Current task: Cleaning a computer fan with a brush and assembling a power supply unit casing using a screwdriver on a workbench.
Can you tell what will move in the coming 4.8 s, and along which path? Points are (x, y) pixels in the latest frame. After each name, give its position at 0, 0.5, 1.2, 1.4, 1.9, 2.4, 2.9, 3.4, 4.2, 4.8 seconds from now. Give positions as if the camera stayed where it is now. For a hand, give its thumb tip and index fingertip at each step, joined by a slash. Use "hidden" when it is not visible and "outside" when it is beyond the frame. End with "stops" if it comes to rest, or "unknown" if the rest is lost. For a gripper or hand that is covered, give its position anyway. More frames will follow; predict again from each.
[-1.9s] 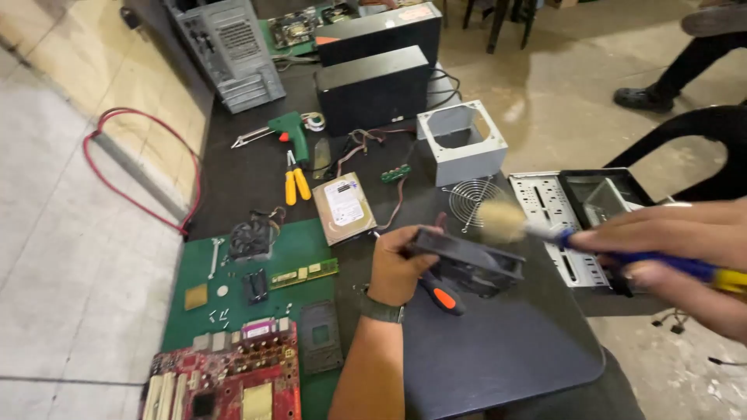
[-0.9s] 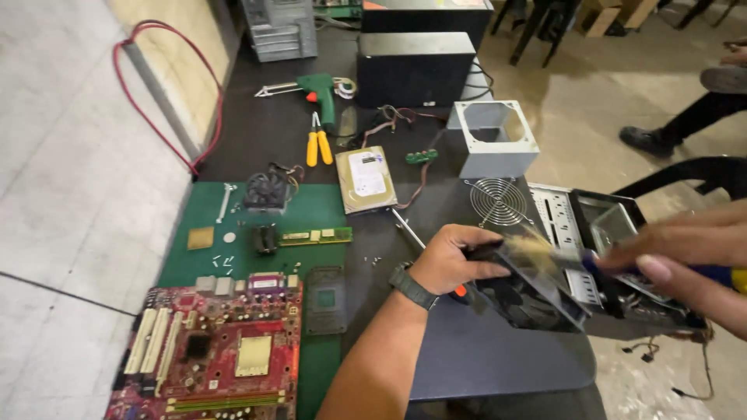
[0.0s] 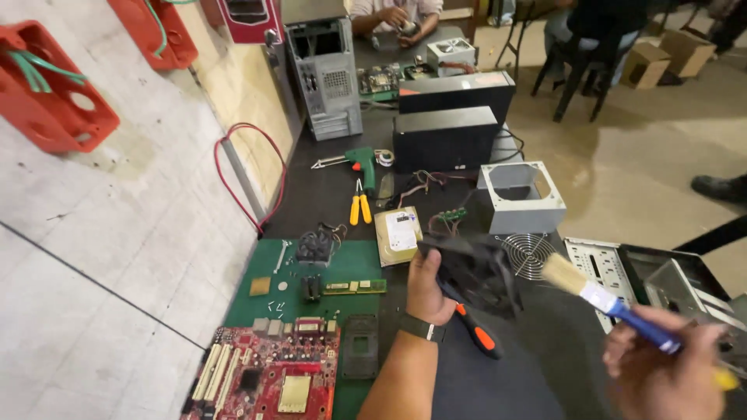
large black computer fan: (473, 274) (453, 292) (445, 352) (449, 354) (449, 374) (442, 372) (438, 371) (439, 373) (439, 375) (430, 402)
paintbrush with blue and yellow handle: (630, 317) (609, 329) (586, 342) (580, 337) (580, 338) (583, 341) (516, 363) (486, 358) (439, 336) (413, 375)
left hand: (437, 251)/(443, 232) (428, 286)/(426, 279) (440, 378)/(451, 366) (448, 385)/(456, 378) (453, 418)/(447, 373) (438, 407)/(429, 400) outside/(460, 386) outside/(455, 398) outside/(455, 408) outside/(449, 417)

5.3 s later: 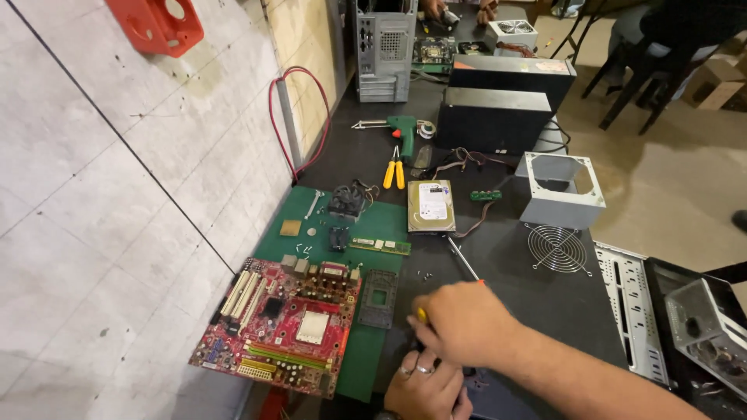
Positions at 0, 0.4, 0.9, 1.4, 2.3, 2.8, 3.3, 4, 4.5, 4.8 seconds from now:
large black computer fan: (449, 371) (438, 341) (454, 339) (458, 339) (466, 337) (467, 334) (471, 334) (458, 334) (461, 343) (459, 296)
paintbrush with blue and yellow handle: (421, 316) (447, 335) (542, 331) (593, 371) (612, 364) (647, 351) (616, 325) (530, 292) stops
left hand: (458, 390)/(455, 377) (460, 389)/(460, 365) (459, 396)/(461, 373) (467, 382)/(457, 366) (456, 344)/(440, 341) (543, 417)/outside (471, 366)/(461, 339) (440, 353)/(444, 330) (436, 383)/(478, 309) (459, 344)/(467, 265)
right hand: (410, 327)/(429, 330) (430, 333)/(454, 335) (536, 324)/(533, 343) (614, 371)/(586, 367) (613, 361)/(582, 360) (651, 367)/(623, 355) (596, 358)/(581, 333) (524, 334)/(524, 300) (537, 326)/(543, 301) (543, 325)/(548, 297)

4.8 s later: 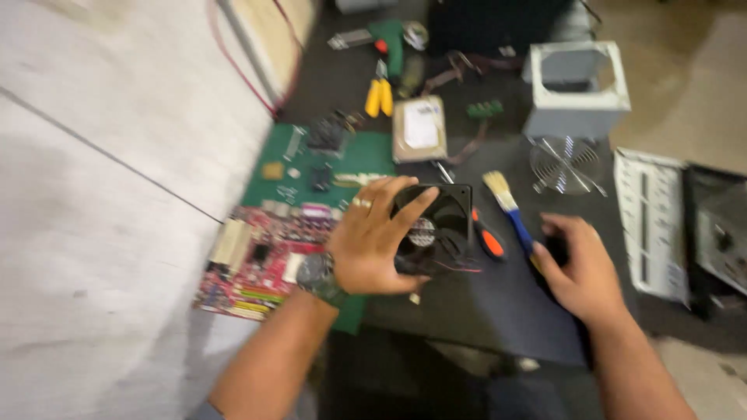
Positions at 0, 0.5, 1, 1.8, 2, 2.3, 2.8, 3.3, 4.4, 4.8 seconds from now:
large black computer fan: (430, 229) (354, 206) (342, 215) (394, 251) (399, 256) (403, 257) (402, 253) (423, 213) (459, 240) (455, 235)
gray metal power supply cover: (574, 89) (574, 89) (574, 89) (574, 89) (574, 89) (574, 89) (574, 89) (574, 89) (565, 71) (621, 70)
left hand: (434, 277)/(433, 194) (314, 246)/(338, 231) (276, 247)/(364, 177) (350, 270)/(392, 233) (356, 275)/(402, 234) (360, 274)/(401, 243) (360, 275)/(398, 235) (411, 218)/(408, 185) (471, 277)/(459, 222) (468, 270)/(454, 214)
right hand: (538, 248)/(546, 218) (554, 238)/(560, 215) (553, 234)/(557, 214) (488, 269)/(467, 270) (471, 271)/(443, 234) (494, 280)/(465, 275) (494, 282)/(473, 285) (495, 232)/(502, 216) (516, 106)/(572, 81) (649, 104)/(635, 93)

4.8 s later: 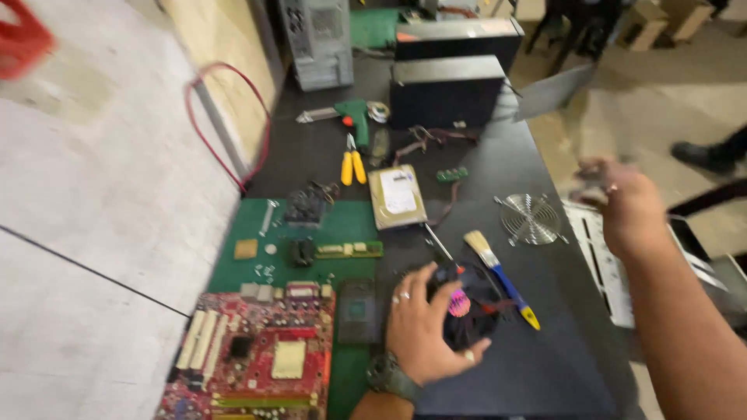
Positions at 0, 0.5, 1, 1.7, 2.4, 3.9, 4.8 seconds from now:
large black computer fan: (465, 304) (451, 313) (441, 382) (493, 347) (444, 197) (405, 191) (405, 191)
paintbrush with blue and yellow handle: (503, 278) (503, 278) (503, 278) (503, 278) (503, 278) (526, 278) hidden
gray metal power supply cover: (578, 146) outside (554, 410) (563, 361) (567, 359) (593, 329) (532, 182)
left hand: (483, 340)/(459, 283) (467, 358)/(433, 292) outside/(420, 350) (497, 405)/(489, 322) (455, 240)/(434, 183) (444, 316)/(468, 219) (411, 187)/(496, 124)
right hand: (608, 173)/(590, 163) outside/(597, 397) outside/(507, 362) (536, 393)/(538, 325) (532, 388)/(533, 320) (545, 302)/(549, 293) unknown

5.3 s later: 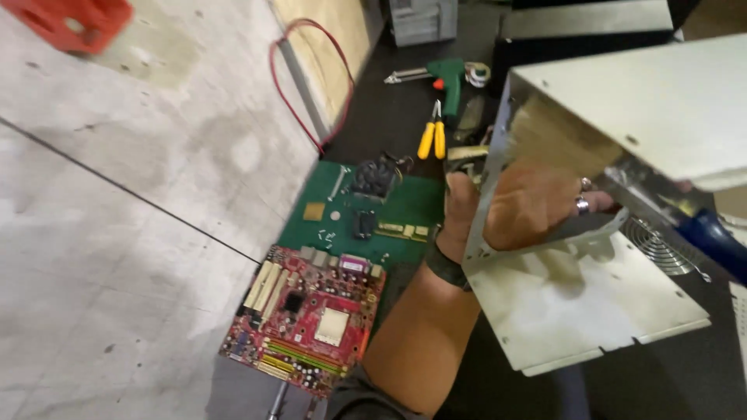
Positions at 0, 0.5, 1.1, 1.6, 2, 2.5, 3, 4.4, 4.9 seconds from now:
paintbrush with blue and yellow handle: hidden (746, 230) hidden outside hidden outside outside outside outside
gray metal power supply cover: (589, 198) (614, 186) (717, 324) (682, 306) outside outside outside outside (691, 325)
left hand: (448, 175)/(589, 153) (458, 164)/(616, 175) (569, 277)/outside (515, 252)/(726, 160) (586, 293)/(734, 205) (582, 352)/outside (583, 365)/outside (581, 401)/outside (595, 241)/outside

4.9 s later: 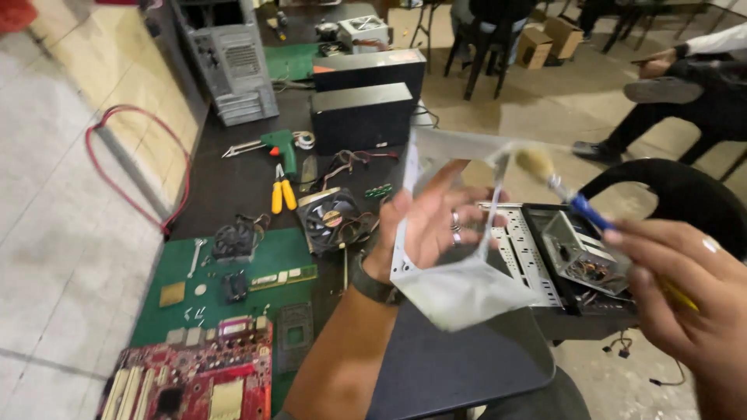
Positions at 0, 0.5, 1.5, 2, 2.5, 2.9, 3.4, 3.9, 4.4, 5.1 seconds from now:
paintbrush with blue and yellow handle: (601, 224) (568, 214) (610, 187) (586, 190) (628, 185) (632, 211) (557, 238) (592, 226) (646, 216) (515, 235)
gray metal power supply cover: (461, 228) (527, 236) (504, 200) (506, 210) (502, 210) (509, 207) (512, 218) (513, 223) (484, 190) (469, 177)
left hand: (406, 198)/(471, 166) (491, 213)/(508, 187) (451, 186)/(476, 174) (475, 199)/(484, 178) (470, 201)/(475, 177) (499, 226)/(453, 145) (532, 263)/(457, 155) (475, 198)/(479, 200) (444, 173)/(462, 187) (439, 184)/(460, 192)
right hand: (634, 261)/(610, 237) (595, 255)/(580, 226) (629, 191)/(620, 197) (584, 188)/(597, 206) (671, 173)/(632, 192) (666, 195)/(644, 221) (598, 245)/(562, 228) (606, 220)/(579, 208) (682, 228)/(661, 219) (537, 280)/(515, 254)

